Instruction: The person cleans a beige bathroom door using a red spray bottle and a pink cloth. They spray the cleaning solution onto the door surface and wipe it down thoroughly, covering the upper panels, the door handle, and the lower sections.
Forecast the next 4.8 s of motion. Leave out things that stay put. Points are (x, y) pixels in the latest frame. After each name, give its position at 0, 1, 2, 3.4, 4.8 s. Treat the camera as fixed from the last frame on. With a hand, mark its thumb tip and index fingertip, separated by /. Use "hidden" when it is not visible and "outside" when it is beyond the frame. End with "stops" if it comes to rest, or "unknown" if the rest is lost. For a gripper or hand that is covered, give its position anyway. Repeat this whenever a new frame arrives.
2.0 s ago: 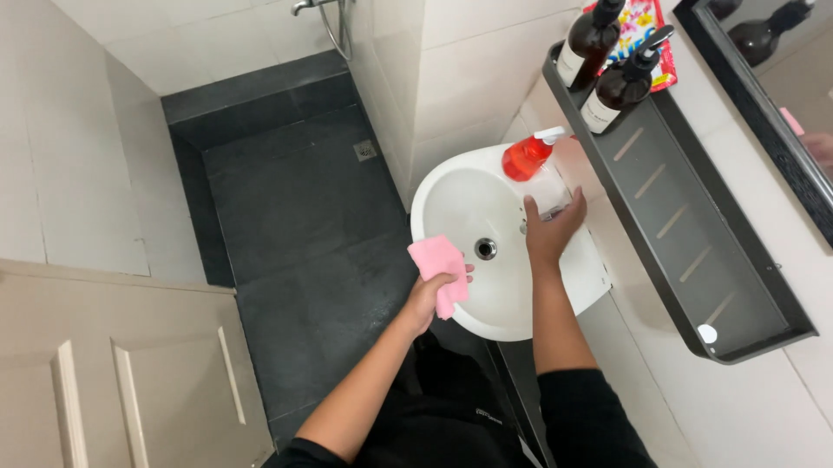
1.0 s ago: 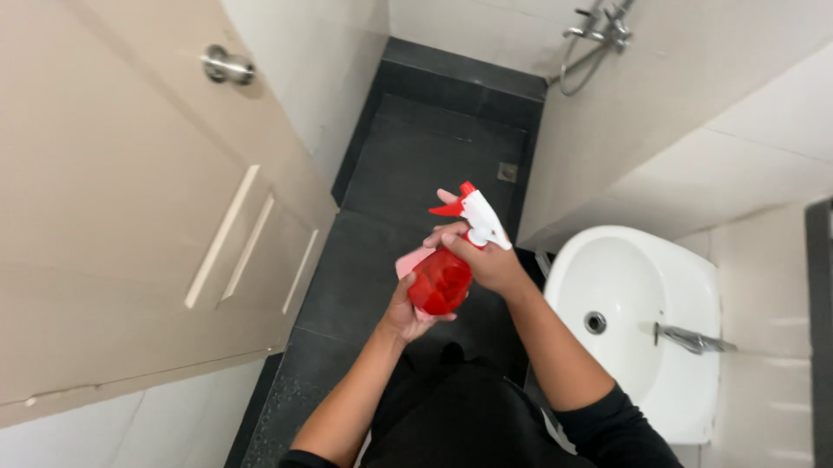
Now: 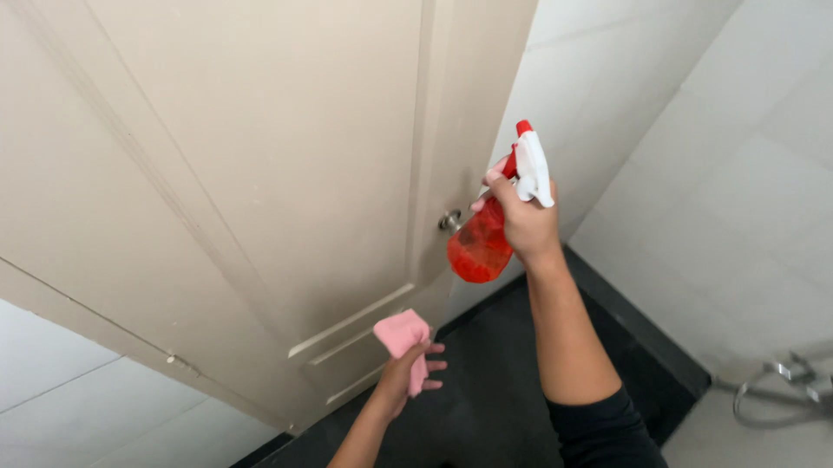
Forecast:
red spray bottle: (487, 234) (481, 187) (487, 214) (467, 317) (401, 249)
pink cloth: (405, 339) (412, 315) (403, 323) (482, 263) (497, 59)
left hand: (423, 342)/(430, 337) (427, 317)/(426, 326) (420, 330)/(417, 325) (465, 322)/(460, 309) (412, 269)/(398, 245)
right hand: (492, 175)/(493, 171) (463, 125)/(464, 104) (502, 156)/(500, 153) (513, 253)/(493, 247) (473, 60)/(491, 37)

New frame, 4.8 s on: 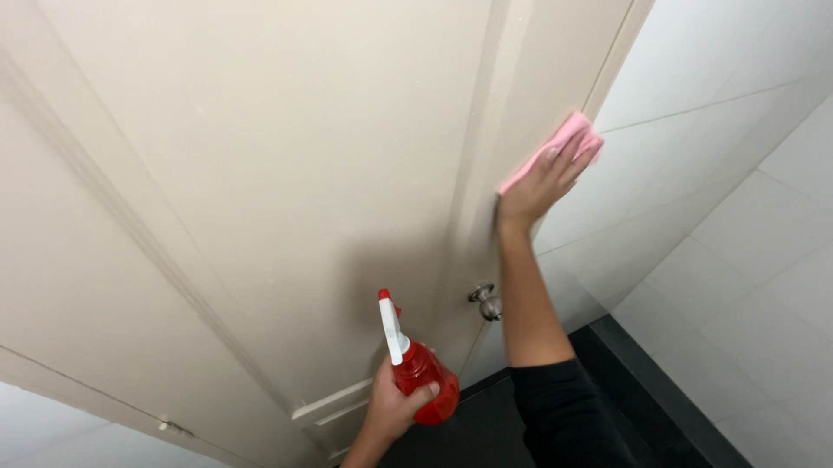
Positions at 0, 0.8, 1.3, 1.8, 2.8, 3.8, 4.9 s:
red spray bottle: (420, 373) (427, 363) (399, 364) (408, 371) (388, 364) (434, 324) (441, 287)
pink cloth: (562, 146) (459, 124) (495, 65) (391, 59) (333, 63) (533, 140) (501, 46)
left hand: (434, 386)/(420, 348) (444, 360)/(427, 335) (419, 362)/(401, 337) (423, 369)/(409, 334) (403, 349)/(389, 330) (435, 288)/(422, 238) (441, 245)/(443, 216)
right hand: (531, 145)/(555, 119) (425, 141)/(459, 93) (464, 87)/(489, 40) (369, 106)/(367, 48) (311, 105)/(303, 40) (512, 146)/(544, 112) (466, 64)/(480, 9)

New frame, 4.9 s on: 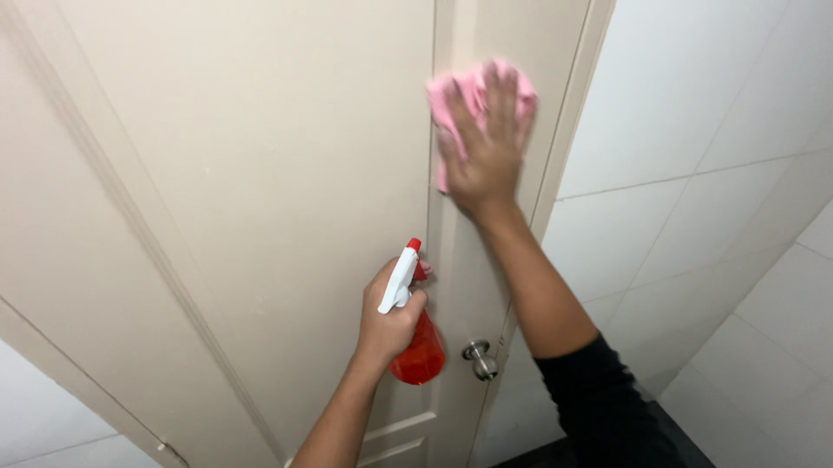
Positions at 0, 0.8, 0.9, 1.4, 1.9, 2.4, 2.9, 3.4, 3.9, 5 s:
red spray bottle: (415, 338) (418, 264) (408, 238) (368, 153) (385, 180) (370, 201) (371, 203) (369, 207) (306, 199) outside
pink cloth: (479, 107) (518, 50) (582, 14) outside outside outside outside outside outside outside
left hand: (419, 294)/(423, 264) (439, 193)/(443, 166) (433, 144)/(436, 135) (403, 13)/(402, 18) (400, 33)/(406, 55) (389, 68)/(397, 76) (387, 76)/(396, 86) (393, 90)/(402, 94) (280, 27)/(303, 16) outside
right hand: (447, 122)/(457, 75) (507, 55)/outside (544, 32)/outside outside outside outside outside outside outside outside

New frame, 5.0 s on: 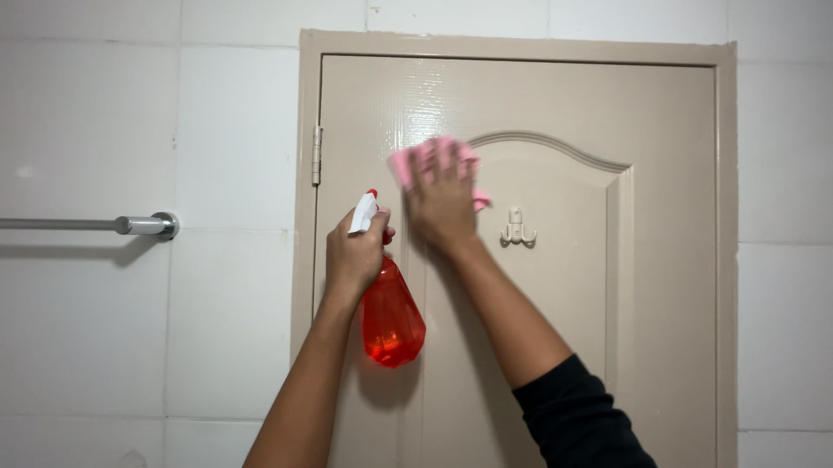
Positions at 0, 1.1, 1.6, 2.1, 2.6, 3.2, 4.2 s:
red spray bottle: (391, 307) (428, 344) (505, 346) (427, 369) (423, 368) (450, 344) (405, 390)
pink cloth: (436, 165) (543, 155) (612, 183) (461, 166) (607, 175) (639, 200) (477, 196)
left hand: (383, 211)/(387, 220) (433, 236)/(434, 252) (500, 241)/(504, 263) (422, 262)/(430, 283) (421, 257)/(434, 279) (449, 235)/(455, 265) (406, 289)/(421, 308)
right hand: (408, 181)/(410, 143) (518, 166)/(524, 147) (579, 192)/(601, 169) (431, 183)/(430, 156) (578, 187)/(600, 162) (610, 213)/(634, 189) (446, 219)/(479, 183)

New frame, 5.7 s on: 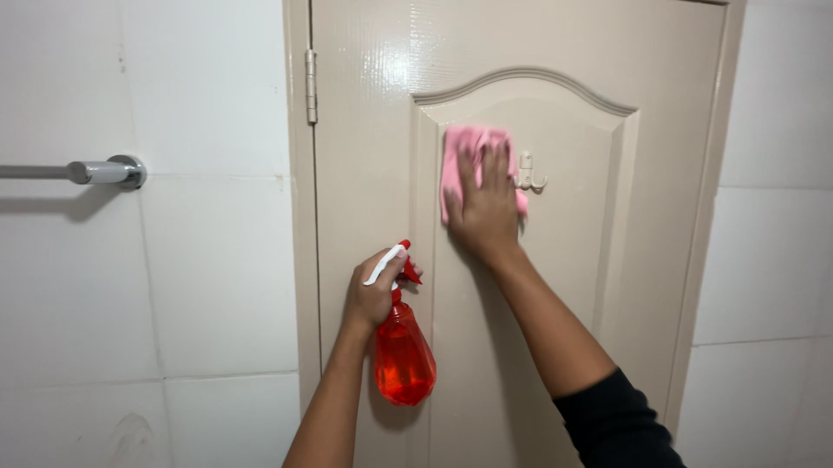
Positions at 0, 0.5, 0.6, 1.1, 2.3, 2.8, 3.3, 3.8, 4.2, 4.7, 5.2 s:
red spray bottle: (402, 348) (404, 353) (404, 352) (405, 351) (407, 351) (407, 352) (410, 356) (416, 357) (407, 363) stops
pink cloth: (479, 160) (487, 157) (488, 195) (537, 169) (448, 143) (591, 202) (481, 150) (549, 125) (506, 129) (524, 124) (526, 120)
left hand: (400, 252)/(413, 258) (402, 256)/(415, 259) (402, 256)/(416, 263) (405, 256)/(417, 271) (401, 256)/(413, 262) (405, 258)/(416, 273) (405, 261)/(419, 276) (407, 264)/(421, 278) (407, 267)/(419, 267) (408, 269)/(420, 283) (409, 271)/(420, 286)
right hand: (448, 189)/(462, 143) (446, 177)/(474, 139) (453, 221)/(474, 179) (501, 178)/(531, 144) (420, 177)/(420, 135) (573, 206)/(580, 191) (446, 177)/(451, 138) (488, 127)/(532, 96) (461, 168)/(463, 130) (478, 148)/(503, 102) (468, 166)/(479, 117)

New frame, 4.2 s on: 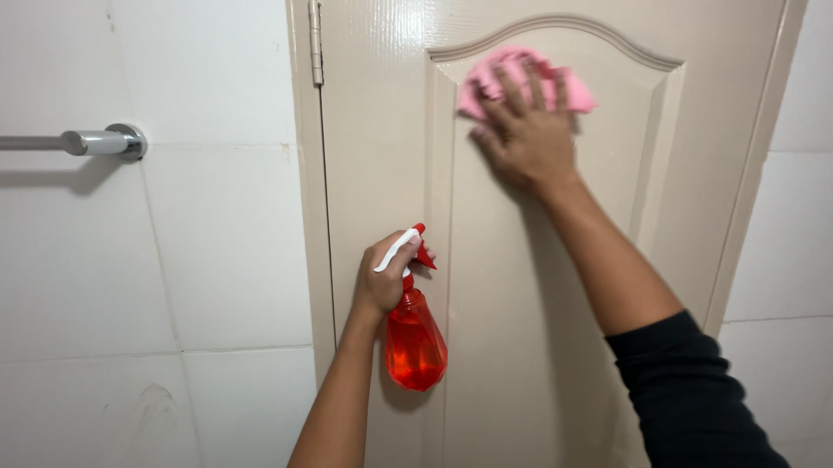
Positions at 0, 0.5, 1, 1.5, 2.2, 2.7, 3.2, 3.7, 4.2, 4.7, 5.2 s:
red spray bottle: (414, 333) (417, 333) (419, 335) (414, 341) (419, 336) (419, 338) (420, 344) (422, 349) (428, 346) (436, 335) (511, 340)
pink cloth: (521, 85) (542, 79) (544, 74) (561, 87) (609, 90) (550, 89) (552, 100) (596, 88) (536, 86) (499, 200) (614, 212)
left hand: (413, 236)/(426, 237) (415, 239)/(427, 252) (415, 241)/(428, 255) (421, 243)/(431, 257) (416, 243)/(427, 256) (417, 245)/(429, 259) (427, 250)/(437, 263) (432, 252)/(441, 270) (433, 251)/(442, 266) (421, 228)/(437, 238) (509, 227)/(512, 264)
right hand: (471, 130)/(474, 87) (490, 106)/(519, 53) (479, 127)/(492, 71) (490, 116)/(511, 69) (545, 89)/(569, 51) (495, 135)/(509, 86) (510, 116)/(549, 67) (538, 108)/(556, 66) (480, 129)/(498, 93) (474, 240)/(469, 219) (591, 233)/(598, 202)

